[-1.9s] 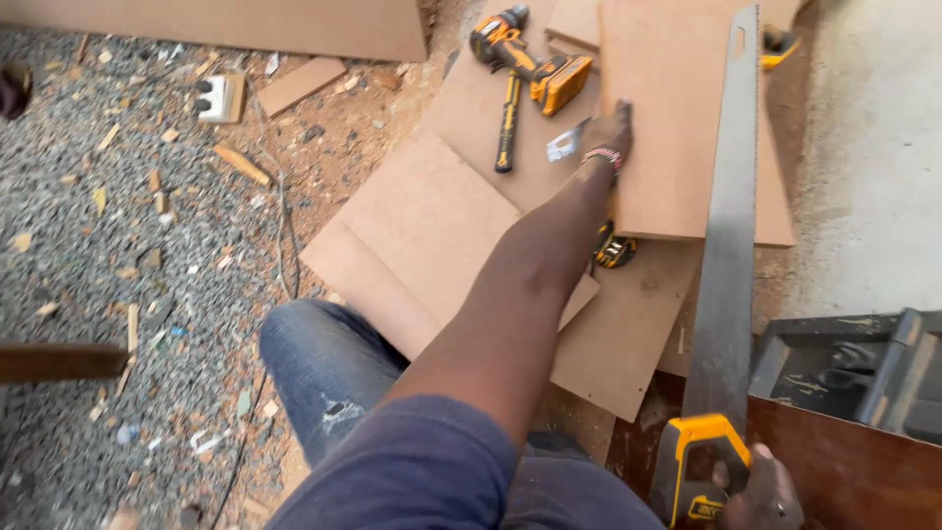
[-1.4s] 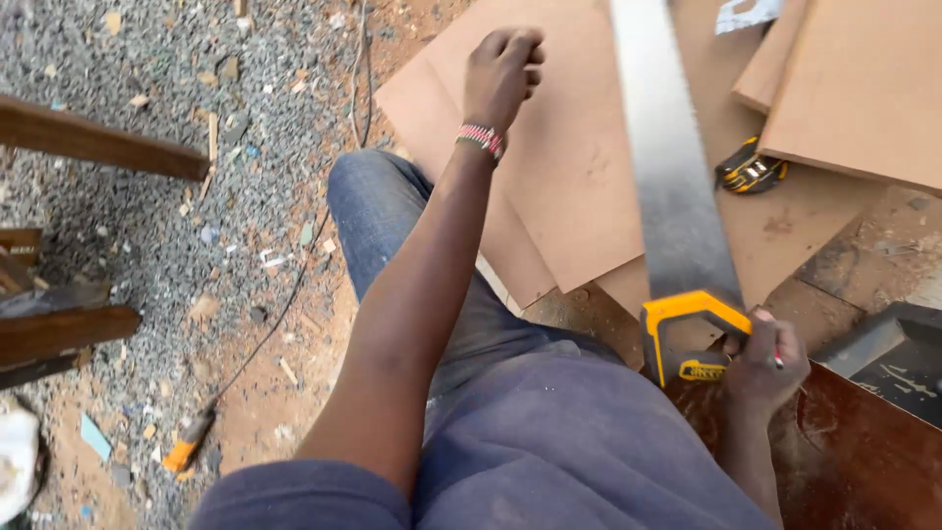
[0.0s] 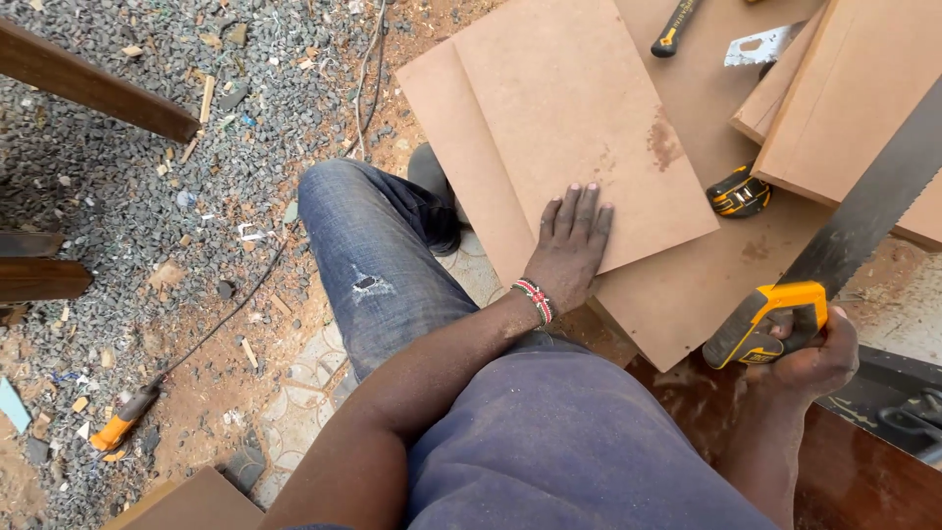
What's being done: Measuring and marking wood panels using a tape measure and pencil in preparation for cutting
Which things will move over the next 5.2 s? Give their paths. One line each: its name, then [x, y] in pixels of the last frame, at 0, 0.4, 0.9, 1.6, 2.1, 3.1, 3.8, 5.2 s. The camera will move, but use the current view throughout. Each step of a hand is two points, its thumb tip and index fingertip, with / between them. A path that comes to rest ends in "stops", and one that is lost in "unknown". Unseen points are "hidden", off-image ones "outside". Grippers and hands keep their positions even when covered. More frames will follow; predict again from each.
handsaw with yellow and black handle: [854, 233] [858, 195] [907, 196] [910, 356] [939, 231] [587, 152] [574, 145] [574, 145]
red pencil: hidden hidden hidden [783, 332] [758, 301] [713, 245] [812, 254] outside
yellow and black tape measure: [739, 194] [739, 194] [739, 194] [739, 194] [739, 194] [739, 194] [767, 238] [694, 148]
small wood panel with dark stain: [586, 130] [593, 62] outside [908, 66] [900, 88] stops
wood panel with narrow orange streak: [456, 140] [456, 140] [456, 140] [456, 140] [456, 140] [528, 138] [558, 147] [558, 147]
left hand: [593, 271]/[604, 203] [531, 134]/[550, 94] outside [745, 198]/[805, 169] [710, 278]/[745, 271] [529, 211]/[524, 187] [775, 231]/[748, 224] [684, 152]/[685, 160]
right hand: [843, 320]/[820, 318] [826, 307]/[805, 302] [809, 330]/[798, 334] [805, 361]/[787, 349] [801, 342]/[773, 351] [688, 227]/[689, 234] [726, 239]/[767, 253] [932, 191]/[911, 204]

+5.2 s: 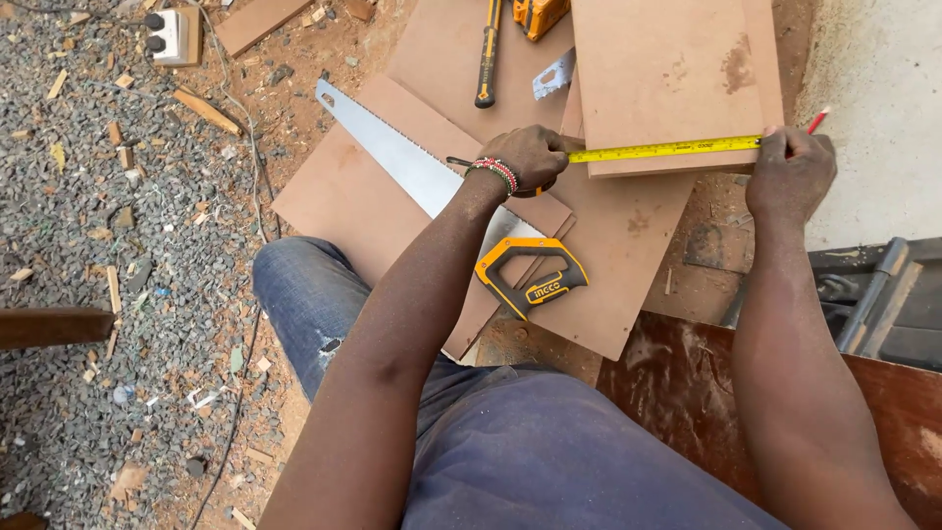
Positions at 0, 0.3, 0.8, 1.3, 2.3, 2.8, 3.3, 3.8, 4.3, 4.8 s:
handsaw with yellow and black handle: [439, 188] [439, 188] [479, 195] [466, 207] [499, 239] [491, 241] [489, 265] [497, 259] [487, 262] [487, 262]
red pencil: [815, 122] [722, 180] [606, 224] [596, 244] [614, 253] [620, 271] [625, 278] [570, 259] [537, 284] [548, 282]
yellow and black tape measure: [542, 165] [489, 204] [414, 266] [562, 203] [595, 186] stops
left hand: [553, 163]/[562, 167] [511, 171]/[515, 188] [440, 223]/[426, 238] [562, 199]/[551, 178] [510, 188]/[515, 175] [569, 339]/[558, 362] [567, 311]/[571, 323] [558, 318]/[569, 321] [562, 312]/[573, 323] [570, 315]/[579, 324]
right hand: [777, 132]/[767, 147] [682, 198]/[670, 199] [570, 262]/[583, 247] [586, 284]/[574, 268] [591, 290]/[596, 271] [601, 284]/[607, 289] [592, 294]/[602, 266] [554, 270]/[562, 252] [526, 293]/[536, 302] [536, 286]/[539, 302]

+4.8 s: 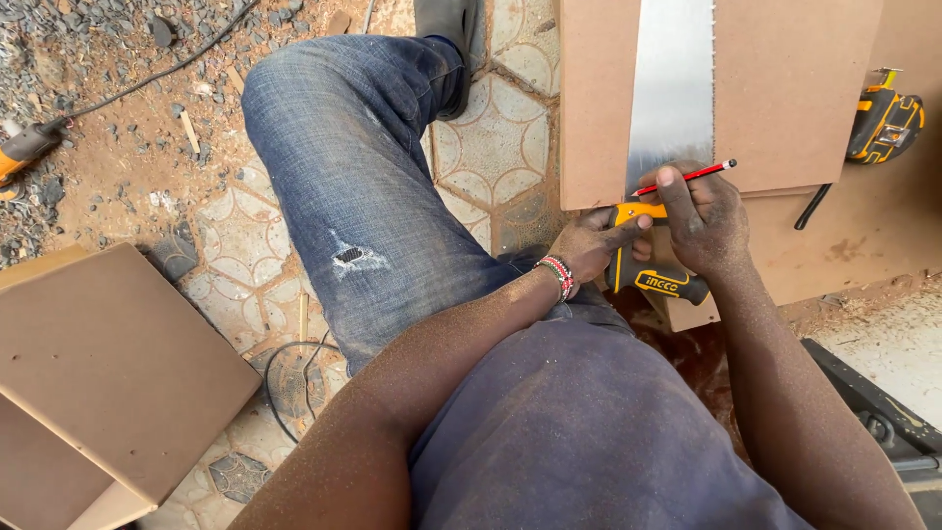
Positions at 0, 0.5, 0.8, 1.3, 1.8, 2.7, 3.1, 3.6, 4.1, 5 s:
handsaw with yellow and black handle: [671, 106] [672, 109] [671, 110] [666, 106] [661, 83] [655, 83] [642, 92] [641, 84] [701, 44] [919, 221]
red pencil: [684, 177] [676, 178] [664, 180] [650, 182] [655, 107] outside outside outside [758, 189] [831, 363]
wood panel with narrow orange streak: [729, 74] [729, 74] [729, 74] [729, 74] [729, 74] [729, 74] [729, 74] [729, 74] [729, 74] [667, 9]
left hand: [663, 224]/[652, 231] [656, 221]/[648, 225] [649, 222]/[645, 226] [646, 225]/[645, 243] [641, 215]/[634, 243] [634, 214]/[625, 239] [635, 212]/[616, 247] [626, 204]/[620, 232] [661, 229]/[637, 242] outside/[514, 20]
right hand: [669, 171]/[646, 186] [653, 176]/[641, 186] [639, 179]/[639, 190] [625, 191]/[625, 190] [623, 110]/[626, 116] outside outside outside [744, 155]/[754, 156] [855, 310]/[814, 343]

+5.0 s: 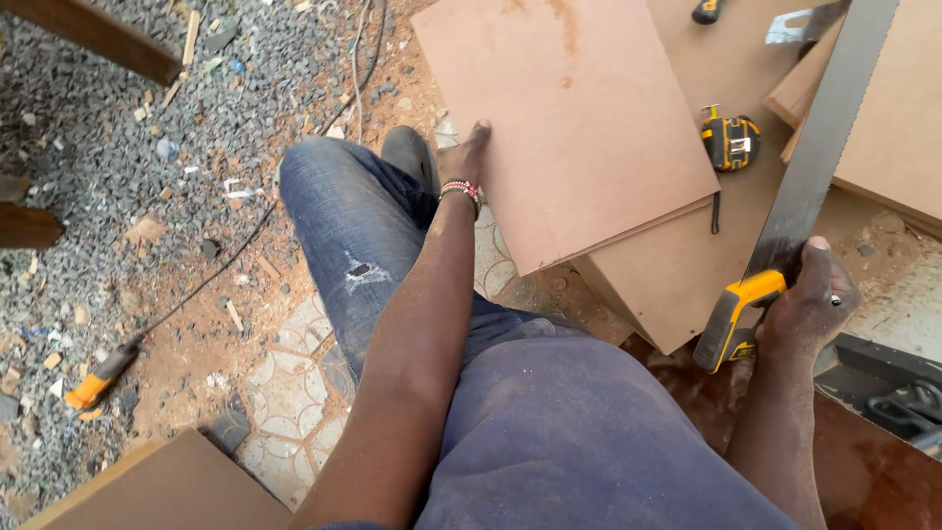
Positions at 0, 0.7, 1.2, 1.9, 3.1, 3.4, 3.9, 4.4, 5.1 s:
handsaw with yellow and black handle: [812, 162] [821, 186] [842, 181] [907, 200] [634, 173] [586, 199] [585, 207] [582, 208] [586, 215]
red pencil: [835, 300] [834, 309] [833, 305] [810, 313] [718, 273] [677, 276] [658, 271] stops
wood panel with narrow orange streak: [567, 110] [555, 97] [541, 87] outside [793, 176] stops
left hand: [486, 124]/[473, 153] [496, 114]/[444, 134] [441, 74]/[430, 94] outside [494, 114]/[494, 120] [516, 244]/[489, 259] [617, 286]/[610, 297] [599, 285]/[603, 295] [600, 289]/[605, 296]
right hand: [822, 248]/[808, 288] [824, 258]/[802, 286] [826, 253]/[801, 274] [828, 293]/[800, 283] [694, 255]/[694, 255] [652, 261]/[657, 260] [634, 268]/[644, 262] [634, 257]/[649, 248] [636, 261]/[647, 253]

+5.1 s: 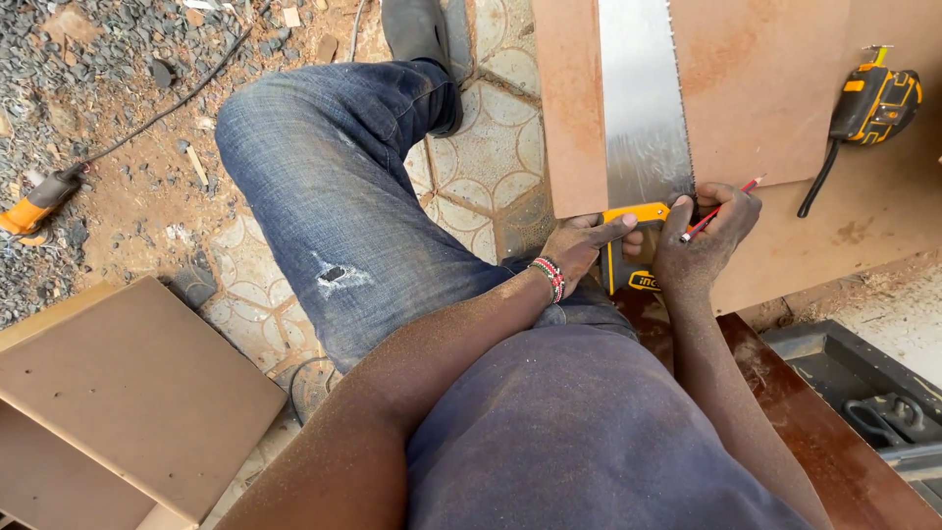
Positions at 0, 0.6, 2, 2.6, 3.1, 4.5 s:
handsaw with yellow and black handle: [645, 118] [643, 125] [641, 122] [634, 127] [618, 100] outside
red pencil: [715, 212] [715, 216] [622, 197] [603, 97] outside [835, 203]
left hand: [629, 217]/[630, 224] [630, 224]/[636, 227] [634, 234]/[636, 239] [619, 235]/[629, 234] [606, 220]/[616, 224] [729, 222]/[698, 227]
right hand: [686, 196]/[705, 190] [689, 207]/[702, 195] [612, 214]/[603, 204] [594, 117]/[592, 115] outside [847, 135]/[794, 153]

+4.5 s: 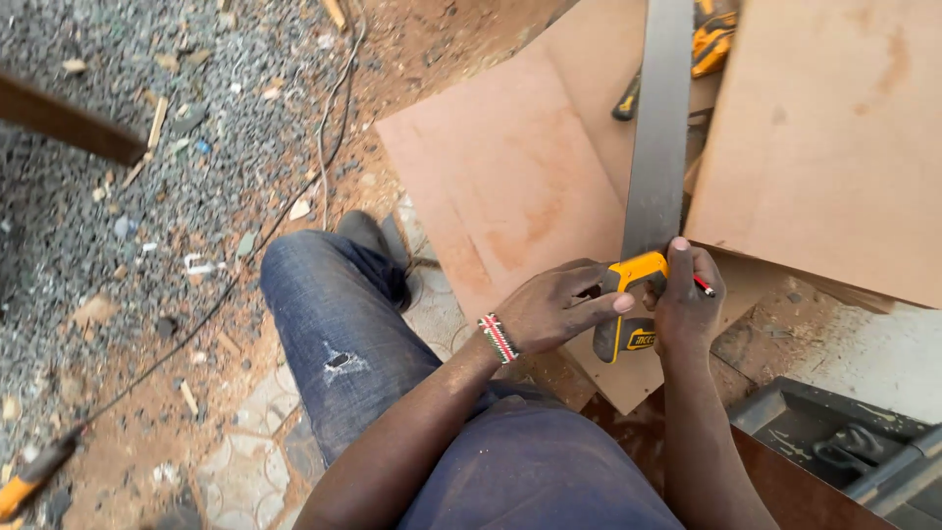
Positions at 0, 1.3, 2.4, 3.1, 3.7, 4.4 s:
handsaw with yellow and black handle: [655, 169] [795, 261] stops
red pencil: [702, 284] [596, 254] [586, 206] [588, 219] [595, 209] [603, 205]
wood panel with broad orange patch: [508, 184] [501, 207] [507, 211] [507, 218] [516, 204] [528, 201]
left hand: [619, 297]/[610, 311] [457, 225]/[407, 223] [455, 230]/[438, 233] [348, 134]/[328, 157] [579, 427]/[609, 405] unknown
right hand: [684, 242]/[663, 260] [580, 260]/[578, 235] [566, 252]/[578, 211] [568, 263]/[580, 221] [585, 246]/[588, 213] [588, 241]/[593, 210]

